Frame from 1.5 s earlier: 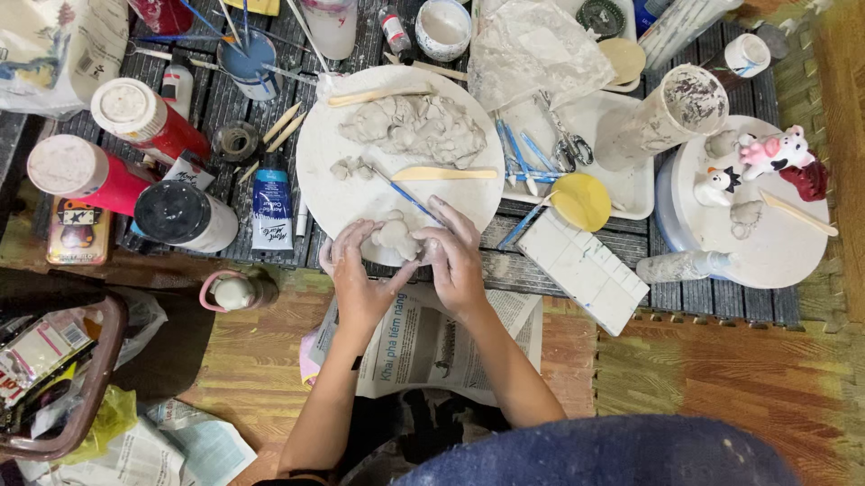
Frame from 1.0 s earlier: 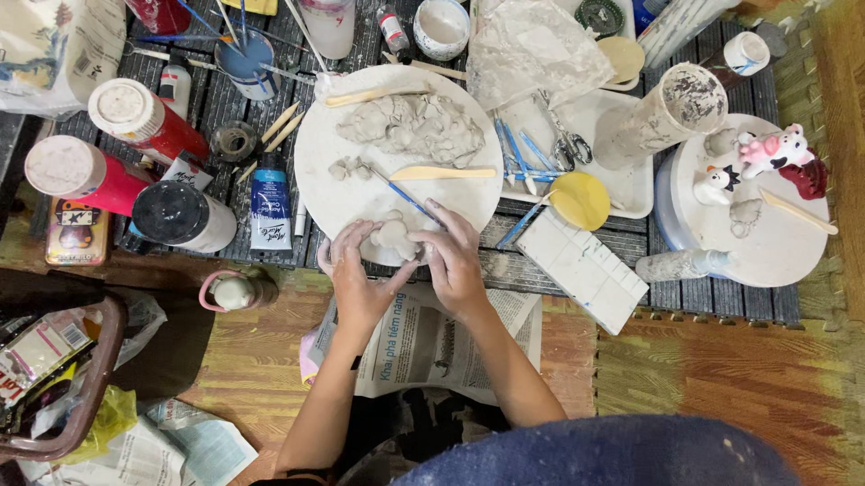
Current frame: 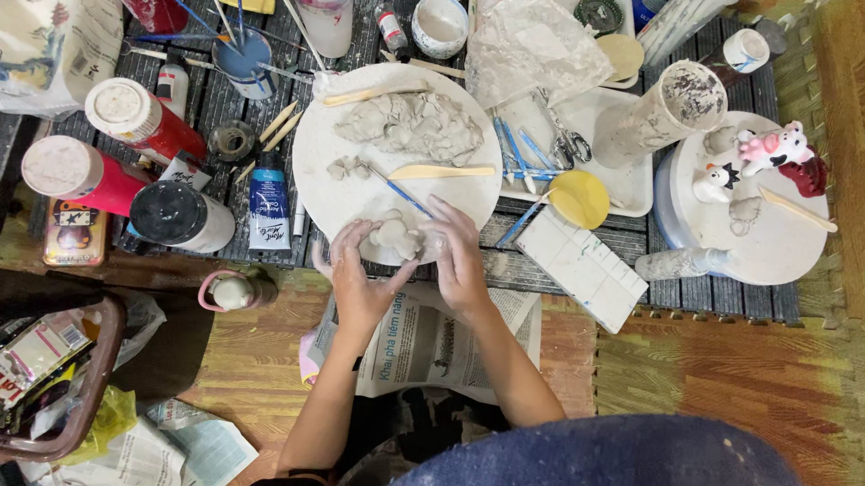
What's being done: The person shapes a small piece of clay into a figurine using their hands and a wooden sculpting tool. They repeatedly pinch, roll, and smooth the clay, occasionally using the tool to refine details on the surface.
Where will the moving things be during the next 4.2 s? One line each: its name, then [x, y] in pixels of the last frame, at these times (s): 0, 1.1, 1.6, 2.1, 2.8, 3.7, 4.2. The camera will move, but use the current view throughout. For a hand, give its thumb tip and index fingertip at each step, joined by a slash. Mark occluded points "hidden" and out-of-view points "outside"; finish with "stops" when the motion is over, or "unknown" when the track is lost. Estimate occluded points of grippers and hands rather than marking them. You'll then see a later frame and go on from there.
small gray clay figurine: [395, 236] [392, 235] [394, 253] [406, 278] [409, 280] [416, 283] [399, 275]
left hand: [415, 264]/[371, 224] [419, 255]/[368, 218] [420, 275]/[372, 237] [427, 313]/[379, 251] [428, 305]/[382, 259] [424, 297]/[393, 284] [425, 292]/[370, 267]
right hand: [438, 238]/[423, 224] [428, 245]/[421, 223] [431, 262]/[427, 243] [428, 292]/[436, 283] [440, 292]/[442, 272] [437, 289]/[420, 271] [439, 292]/[437, 282]

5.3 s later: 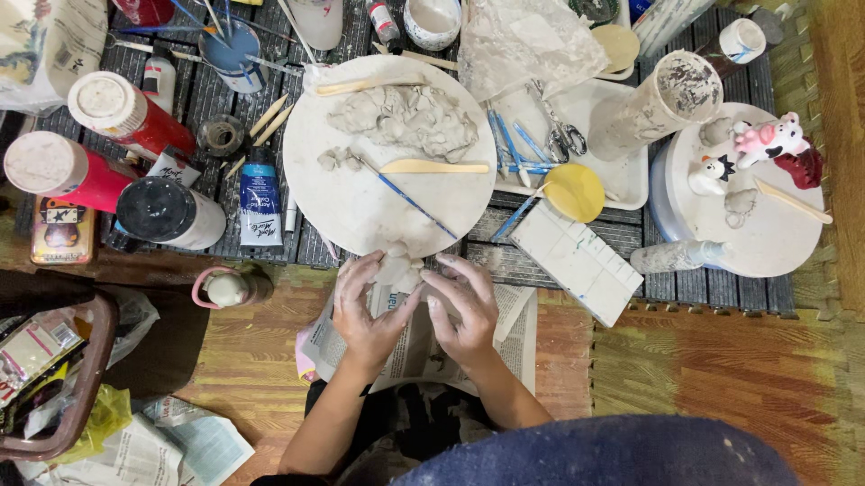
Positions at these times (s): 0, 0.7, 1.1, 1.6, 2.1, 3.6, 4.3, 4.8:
left hand: [418, 284]/[374, 265] [417, 285]/[378, 265] [415, 284]/[380, 266] [416, 285]/[380, 262] [433, 291]/[381, 254] [413, 286]/[379, 254] [414, 282]/[362, 247] [413, 286]/[371, 261]
right hand: [433, 296]/[429, 274] [427, 297]/[425, 273] [424, 296]/[421, 273] [420, 307]/[416, 286] [436, 283]/[421, 260] [427, 304]/[421, 293] [428, 294]/[428, 278] [422, 287]/[428, 264]

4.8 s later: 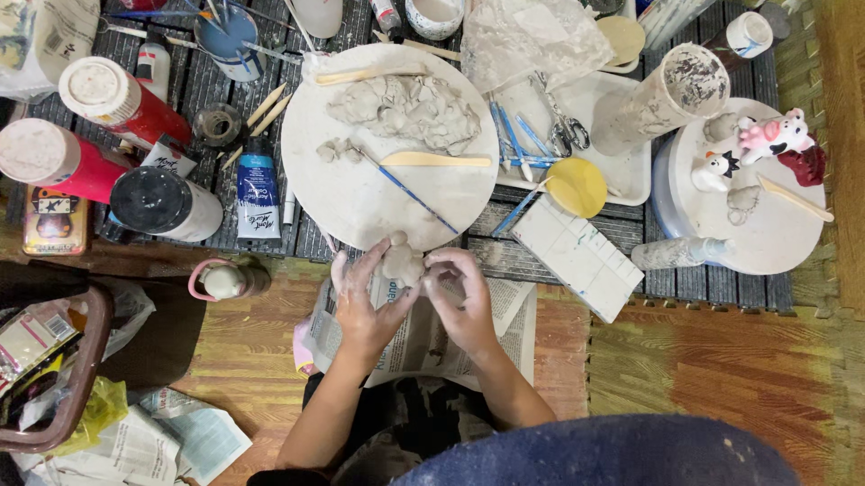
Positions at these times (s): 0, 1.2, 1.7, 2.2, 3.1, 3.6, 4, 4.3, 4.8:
right hand: [425, 280]/[431, 257] [432, 279]/[439, 255] [413, 291]/[435, 254] [435, 283]/[439, 263] [416, 308]/[413, 284] [415, 303]/[414, 279] [416, 303]/[415, 275] [411, 300]/[412, 267] [409, 298]/[414, 259]

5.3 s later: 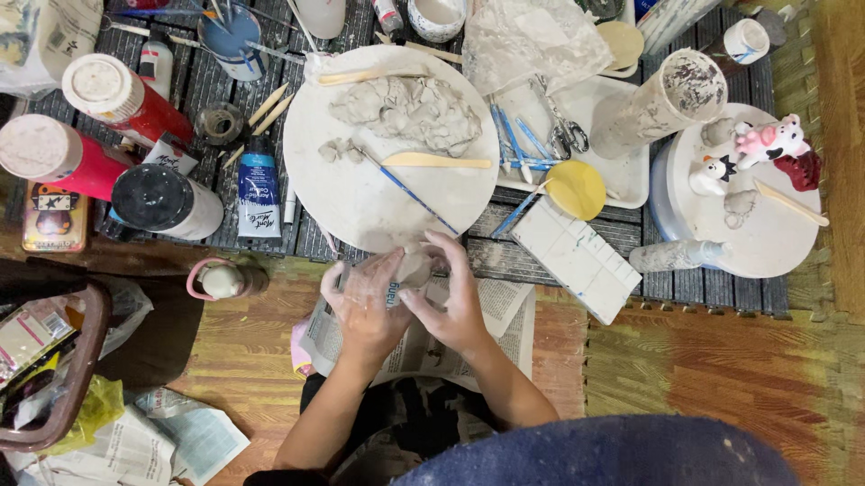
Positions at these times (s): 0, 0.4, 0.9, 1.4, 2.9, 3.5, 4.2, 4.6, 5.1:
small gray clay figurine: [414, 266] [409, 269] [406, 264] [405, 271] [357, 258] [374, 263] [381, 272] [388, 271] [399, 272]
large lump of gray clay: [408, 111] [408, 111] [408, 111] [408, 111] [408, 111] [434, 126] [427, 123] [425, 116] [425, 116]
left hand: [408, 281]/[397, 254] [417, 284]/[393, 256] [397, 280]/[391, 253] [428, 293]/[375, 248] [329, 287]/[366, 222] [405, 286]/[363, 228] [412, 294]/[373, 253] [415, 284]/[382, 256] [419, 286]/[390, 256]
right hand: [402, 292]/[430, 233] [420, 281]/[424, 245] [402, 311]/[400, 294] [444, 275]/[440, 259] [457, 192]/[461, 186] [447, 182]/[478, 133] [465, 173]/[495, 134] [408, 285]/[403, 261] [411, 282]/[408, 259]

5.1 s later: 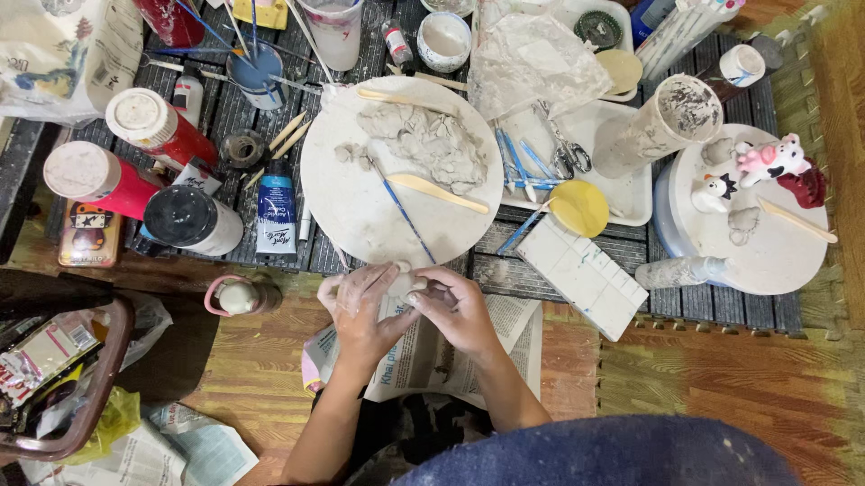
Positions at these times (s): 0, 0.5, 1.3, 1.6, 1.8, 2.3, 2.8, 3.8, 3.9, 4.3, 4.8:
small gray clay figurine: [403, 286] [405, 287] [406, 282] [407, 282] [406, 283] [407, 274] [410, 269] [399, 273] stops
left hand: [422, 300]/[394, 270] [421, 304]/[393, 270] [421, 301]/[395, 261] [422, 305]/[398, 262] [419, 303]/[395, 263] [431, 299]/[386, 252] [411, 297]/[387, 248] [401, 288]/[388, 258] [402, 289]/[391, 260] [406, 290]/[386, 269] [405, 296]/[386, 274]
right hand: [414, 297]/[412, 275] [415, 300]/[418, 276] [427, 299]/[425, 275] [427, 299]/[430, 273] [430, 298]/[425, 275] [436, 285]/[426, 271] [432, 286]/[426, 265] [423, 289]/[428, 265] [422, 288]/[429, 266] [416, 291]/[422, 276] [427, 282]/[433, 264]

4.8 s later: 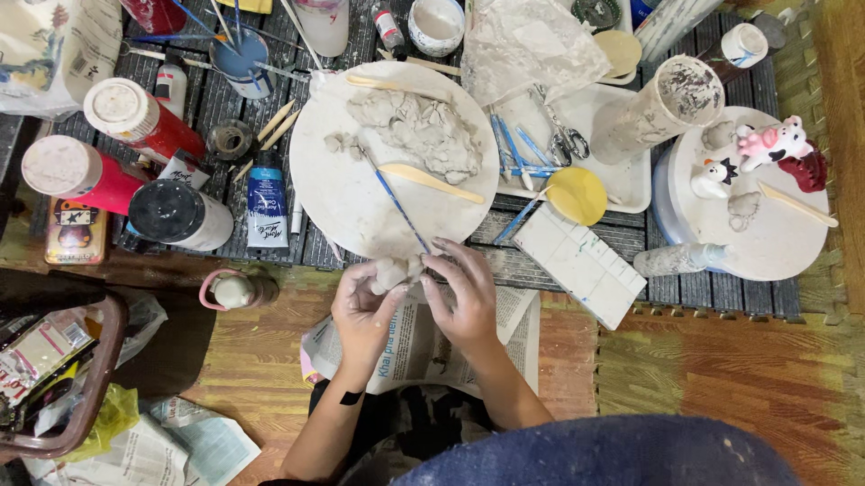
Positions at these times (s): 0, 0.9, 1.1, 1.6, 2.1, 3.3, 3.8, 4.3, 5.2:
small gray clay figurine: [395, 273] [395, 271] [396, 269] [386, 263] [376, 246] [390, 238] [396, 241] [364, 261] [359, 267]
large lump of gray clay: [419, 130] [419, 130] [419, 130] [414, 124] [406, 118] [399, 127] [394, 123] [396, 128] [422, 134]
left hand: [401, 290]/[381, 268] [405, 286]/[382, 266] [398, 281]/[385, 254] [415, 292]/[378, 245] [396, 269]/[370, 224] [399, 260]/[382, 213] [411, 265]/[378, 207] [377, 294]/[335, 220] [339, 295]/[373, 237]
right hand: [423, 276]/[428, 258] [439, 275]/[444, 263] [446, 266]/[451, 262] [433, 146]/[459, 99] [438, 122]/[450, 91] [420, 110]/[425, 100] [421, 112]/[425, 100] [425, 113]/[436, 102] [384, 275]/[367, 256]

